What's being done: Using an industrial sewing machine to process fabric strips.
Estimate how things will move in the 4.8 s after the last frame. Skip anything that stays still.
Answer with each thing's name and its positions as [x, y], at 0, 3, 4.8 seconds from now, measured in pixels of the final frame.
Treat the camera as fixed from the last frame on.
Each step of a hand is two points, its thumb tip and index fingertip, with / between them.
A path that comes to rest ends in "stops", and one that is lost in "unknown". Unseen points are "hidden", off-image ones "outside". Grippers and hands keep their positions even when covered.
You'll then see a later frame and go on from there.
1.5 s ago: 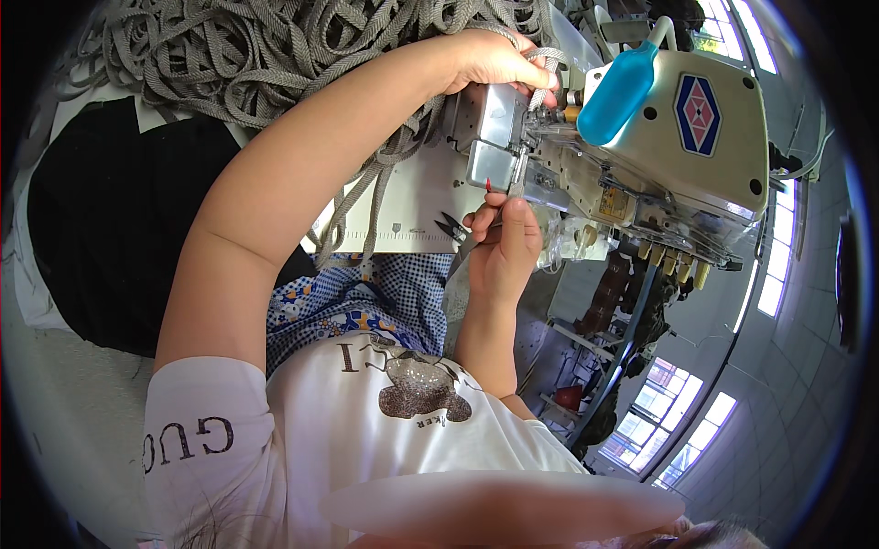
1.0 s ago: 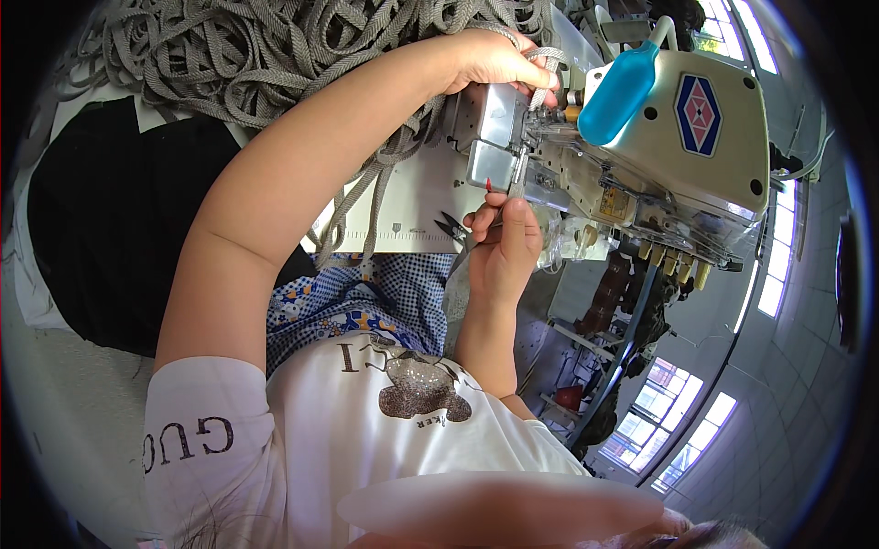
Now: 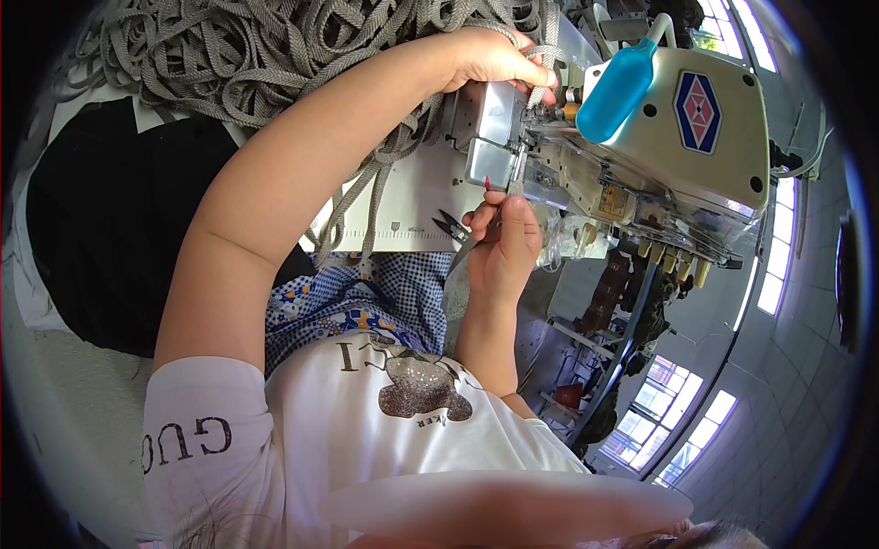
left hand: [555, 87]/[545, 81] [543, 101]/[531, 95] [539, 77]/[527, 80]

